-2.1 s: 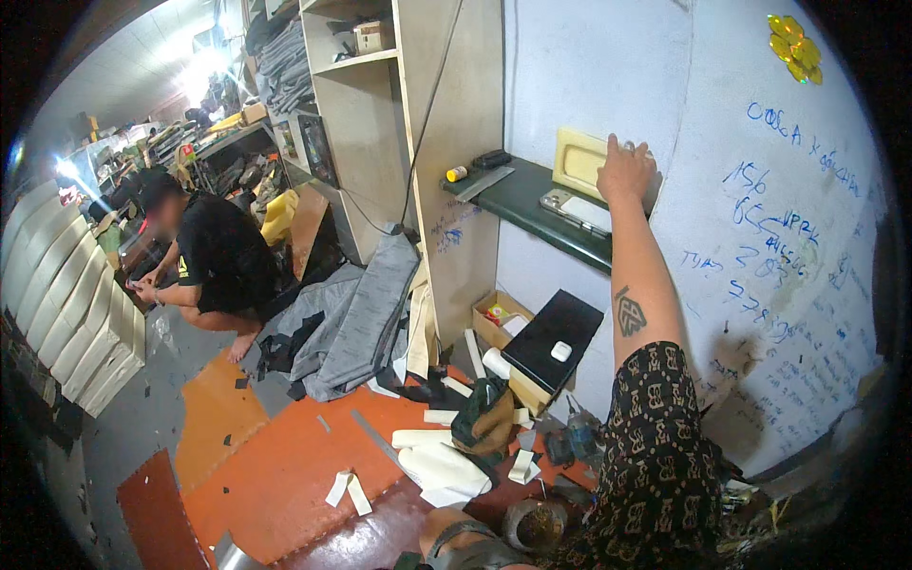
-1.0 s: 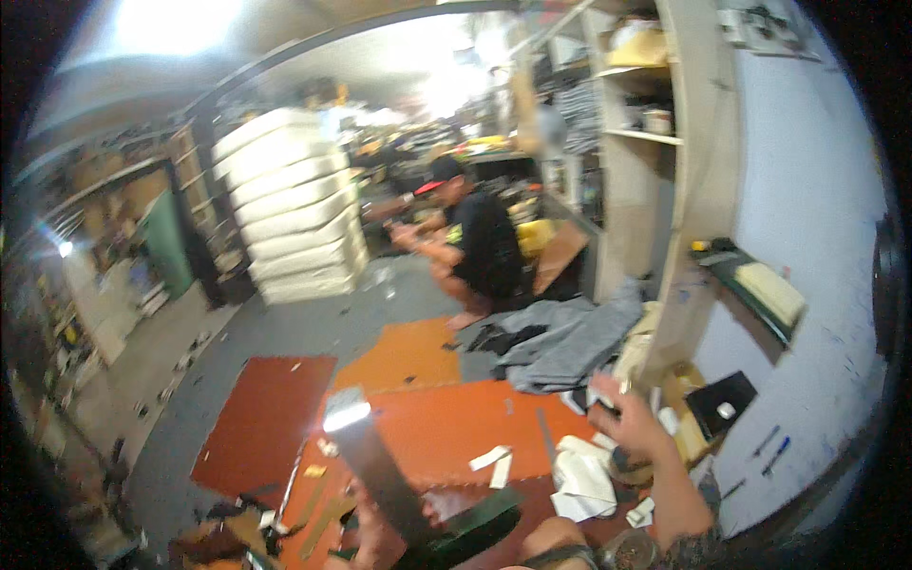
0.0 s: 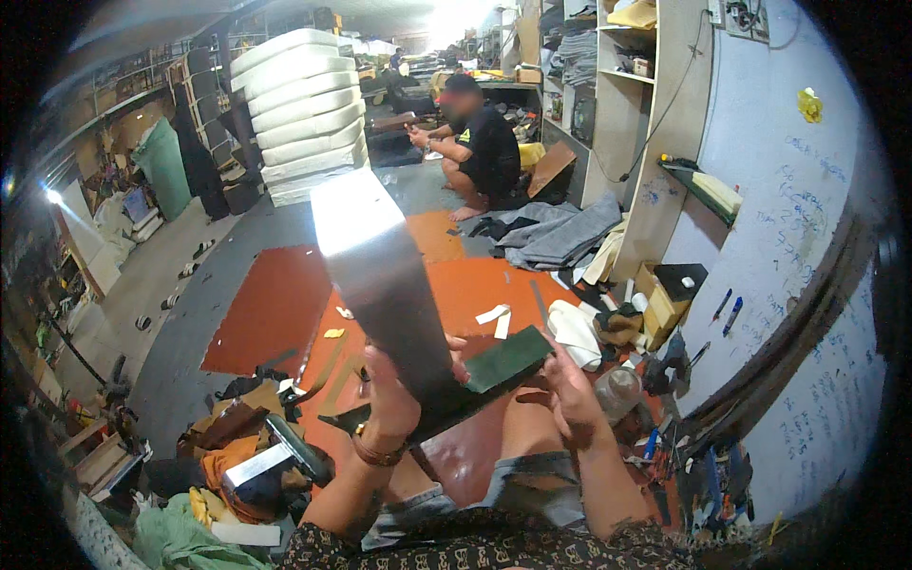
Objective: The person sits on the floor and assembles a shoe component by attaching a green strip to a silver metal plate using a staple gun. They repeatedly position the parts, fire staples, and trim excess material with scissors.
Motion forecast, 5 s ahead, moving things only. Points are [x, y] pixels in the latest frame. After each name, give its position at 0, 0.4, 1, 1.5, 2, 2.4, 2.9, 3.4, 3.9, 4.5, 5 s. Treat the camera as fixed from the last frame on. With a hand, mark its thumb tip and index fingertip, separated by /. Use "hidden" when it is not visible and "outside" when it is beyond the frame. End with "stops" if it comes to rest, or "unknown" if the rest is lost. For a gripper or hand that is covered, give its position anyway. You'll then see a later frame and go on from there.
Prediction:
green padded piece with leather strip and curved metal plate: [428, 370] [474, 412] [462, 468] [467, 452] [463, 448] [467, 444] [471, 441] [479, 433] [478, 436] [486, 426] [465, 449]
clear plastic jar: [617, 392] [617, 392] [617, 392] [617, 392] [617, 392] [617, 392] [619, 383] [632, 363] stops
small silver metal hammer: hidden hidden [600, 450] [600, 450] [600, 450] [600, 450] [600, 450] [600, 450] [596, 470] [647, 440] [647, 440]
left hand: [355, 348]/[453, 343] [452, 401]/[479, 379] [467, 481]/[462, 428] [469, 428]/[452, 388] [474, 432]/[439, 378] [471, 430]/[457, 363] [475, 428]/[461, 371] [486, 417]/[473, 359] [489, 410]/[471, 361] [493, 413]/[485, 355] [477, 428]/[456, 377]
right hand: [543, 361]/[537, 338] [501, 358]/[501, 354] [465, 381]/[461, 372] [469, 382]/[466, 375] [465, 384]/[462, 379] [489, 385]/[489, 371] [620, 388]/[637, 366] [642, 371]/[658, 358] [577, 489]/[589, 494] [614, 508]/[634, 502] [622, 439]/[631, 434]

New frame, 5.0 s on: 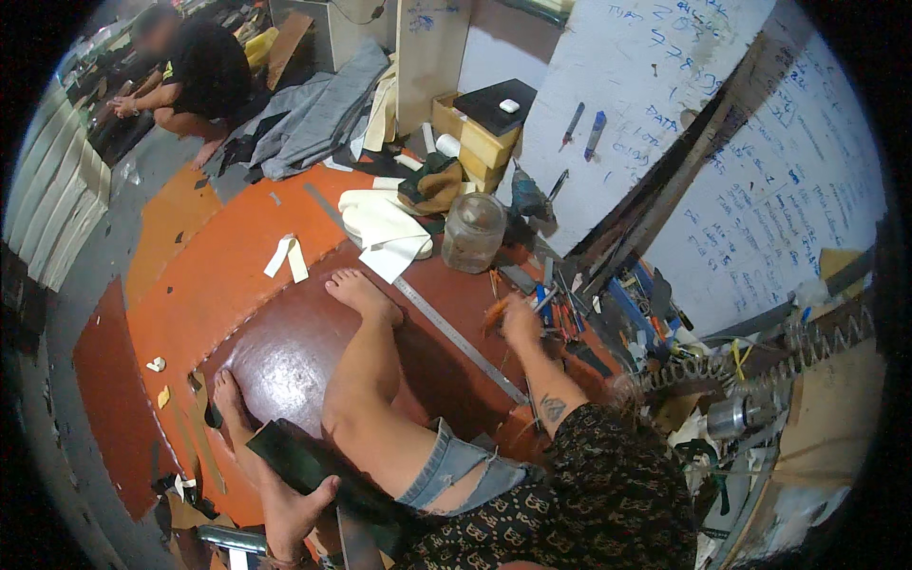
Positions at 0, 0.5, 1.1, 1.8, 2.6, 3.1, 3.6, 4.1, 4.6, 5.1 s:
green padded piece with leather strip and curved metal plate: [351, 513] [347, 508] [372, 497] [351, 496] [293, 460] [354, 506] [348, 513] stops
yellow pneumatic staple gun: [549, 378] [545, 378] [453, 349] [434, 332] stops
left hand: [340, 485]/[272, 430] [348, 474]/[276, 420] [353, 456]/[287, 403] [345, 470]/[280, 408] [349, 487]/[275, 431] [349, 481]/[295, 441] [333, 494]/[313, 475] [329, 483]/[294, 457] [341, 486]/[288, 465] [341, 487]/[317, 468]
right hand: [505, 316]/[510, 303] [485, 387]/[491, 367] [417, 339]/[413, 315] outside/[166, 535] [261, 475]/[180, 419] [308, 411]/[272, 366] [298, 473]/[285, 473] [299, 453]/[283, 446] [303, 444]/[286, 442] [292, 444]/[281, 439]

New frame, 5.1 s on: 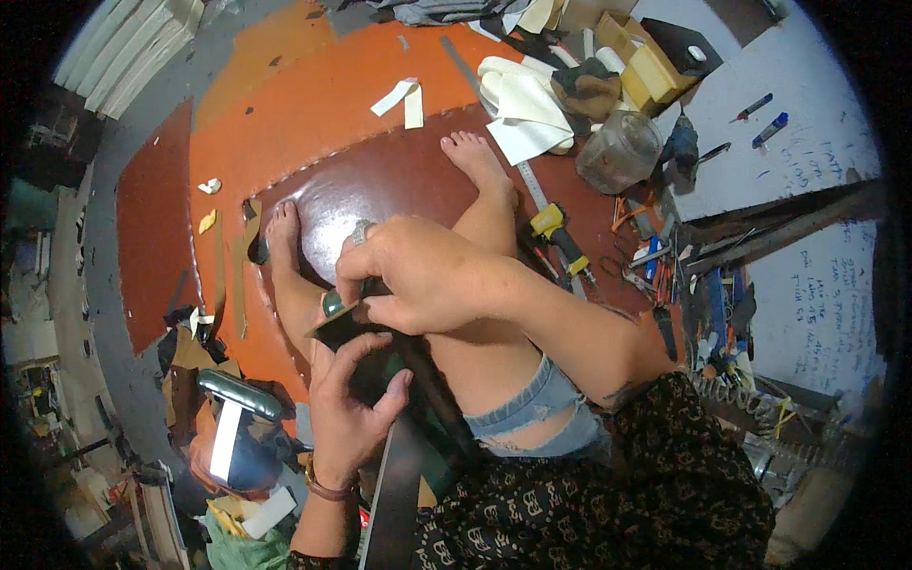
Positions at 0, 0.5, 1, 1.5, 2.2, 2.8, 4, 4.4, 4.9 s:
yellow pneumatic staple gun: [557, 232] [557, 232] [557, 232] [557, 232] [557, 232] [557, 232] [582, 339] [515, 366] [510, 368]
coiled air hose: [730, 396] [730, 396] [730, 396] [730, 396] [730, 396] [730, 396] [646, 406] [635, 400] [641, 413]
left hand: [406, 379]/[385, 345] [406, 370]/[376, 332] [401, 376]/[370, 330] [398, 375]/[376, 339] [392, 355]/[335, 294] [398, 376]/[364, 335] [408, 378]/[373, 330] stops
right hand: [371, 308]/[357, 296] [351, 305]/[346, 282] [415, 389]/[393, 271] [414, 385]/[384, 268] [411, 366]/[386, 267] [376, 345]/[356, 275] [573, 351]/[528, 287] [547, 365]/[479, 337] [534, 365]/[475, 336]

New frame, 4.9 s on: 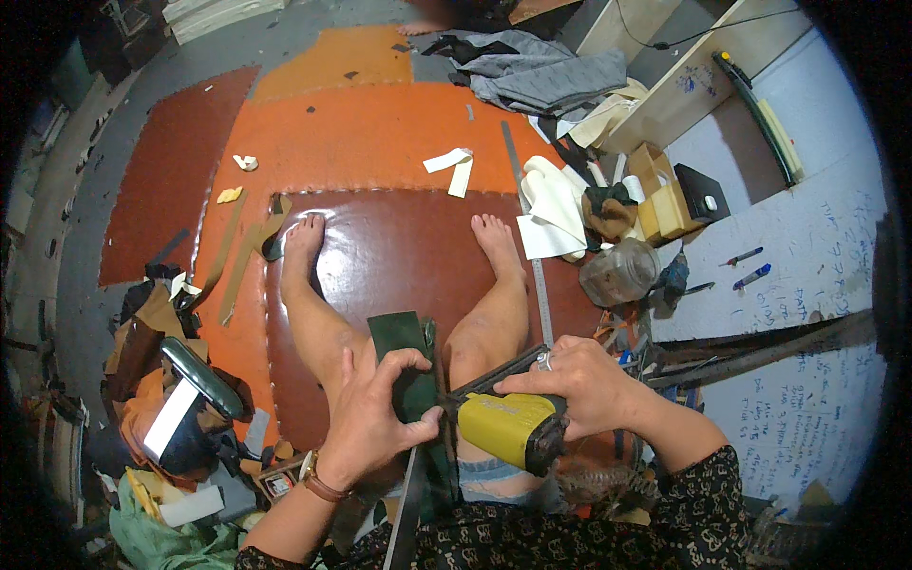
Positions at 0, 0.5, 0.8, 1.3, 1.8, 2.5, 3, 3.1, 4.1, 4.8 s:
green padded piece with leather strip and curved metal plate: [423, 453] [424, 452] [425, 450] [425, 449] [424, 453] [424, 451] [426, 449] [418, 451] [417, 474] [420, 465]
yellow pneumatic staple gun: [510, 426] [508, 429] [503, 429] [496, 427] [512, 428] [507, 425] [500, 423] [523, 411] [556, 383] [495, 393]
coiled air hose: [606, 482] [603, 479] [604, 474] [600, 476] [602, 473] [606, 474] [608, 477] [619, 482] [660, 497] [634, 482]
left hand: [433, 416]/[419, 365] [431, 417]/[419, 366] [432, 419]/[421, 366] [430, 415]/[419, 367] [433, 417]/[419, 367] [430, 417]/[417, 364] [432, 414]/[420, 363] [428, 416]/[416, 366] [359, 480]/[335, 424] [448, 507]/[424, 454]
right hand: [538, 425]/[503, 391] [538, 425]/[503, 393] [543, 426]/[502, 389] [547, 425]/[508, 390] [543, 423]/[504, 392] [534, 422]/[502, 391] [545, 426]/[506, 391] [546, 425]/[516, 382] [544, 397]/[548, 400] [505, 398]/[498, 400]

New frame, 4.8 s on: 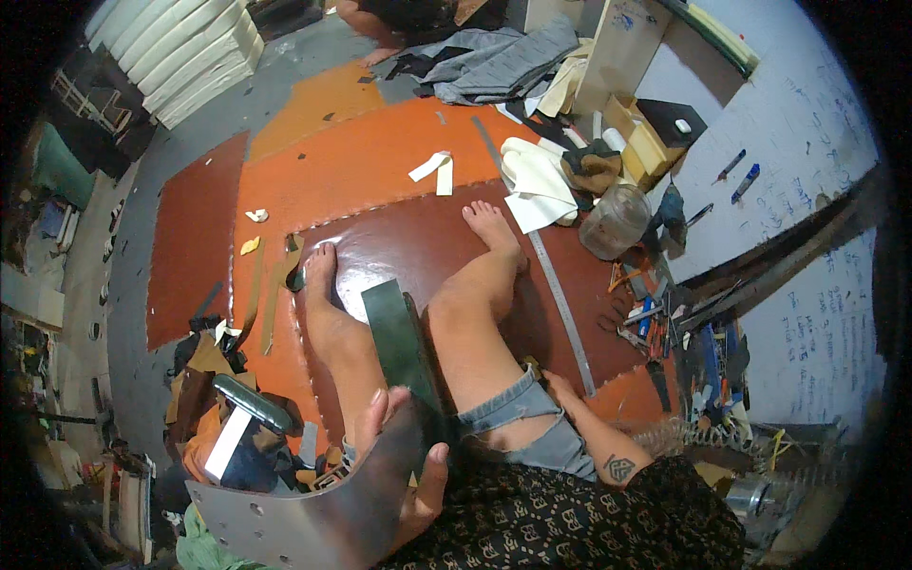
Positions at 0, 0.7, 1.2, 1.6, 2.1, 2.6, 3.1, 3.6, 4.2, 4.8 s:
green padded piece with leather strip and curved metal plate: [406, 406] [402, 412] [413, 413] [423, 405] [421, 410] [423, 408] [425, 408] [428, 409] [418, 401] [418, 402]
yellow pneumatic staple gun: [533, 370] [536, 372] [541, 366] [569, 344] [518, 441] [510, 439] [509, 438] [505, 437] [516, 408] [504, 410]
coiled air hose: [684, 435] [671, 436] [683, 436] [702, 453] [669, 458] [615, 461] [610, 463] [610, 462] [600, 448] [587, 450]
left hand: [439, 448]/[406, 394] [422, 428]/[390, 399] [441, 428]/[404, 391] [445, 429]/[411, 376] [449, 434]/[410, 385] [453, 434]/[412, 379] [449, 434]/[413, 377] [449, 432]/[416, 379] [433, 418]/[401, 376] [441, 418]/[399, 371]
right hand: [540, 372]/[536, 376] [537, 374]/[526, 375] [548, 370]/[536, 373] [569, 375]/[570, 348] [550, 444]/[507, 413] [537, 442]/[498, 413] [539, 438]/[501, 413] [536, 437]/[503, 411] [542, 416]/[504, 386] [523, 417]/[492, 387]

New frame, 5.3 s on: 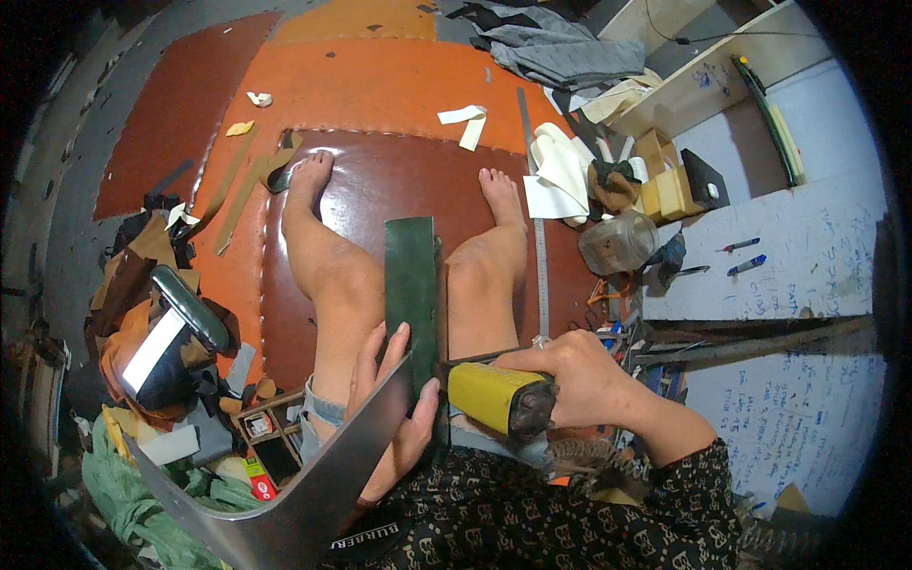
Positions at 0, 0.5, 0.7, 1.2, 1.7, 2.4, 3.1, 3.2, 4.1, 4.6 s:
yellow pneumatic staple gun: [500, 398] [496, 398] [521, 386] [507, 413] [503, 414] [516, 386] [506, 396] [506, 396] [508, 373] [502, 369]
left hand: [428, 389]/[400, 325] [426, 389]/[402, 327] [420, 393]/[400, 330] [423, 406]/[401, 330] stops
right hand: [529, 403]/[498, 370] [530, 405]/[509, 366] [535, 404]/[510, 357] [521, 424]/[502, 383] [520, 424]/[500, 383] [529, 403]/[506, 355] [526, 406]/[502, 363] [526, 405]/[502, 362] [531, 388]/[506, 342] [530, 378]/[506, 341]

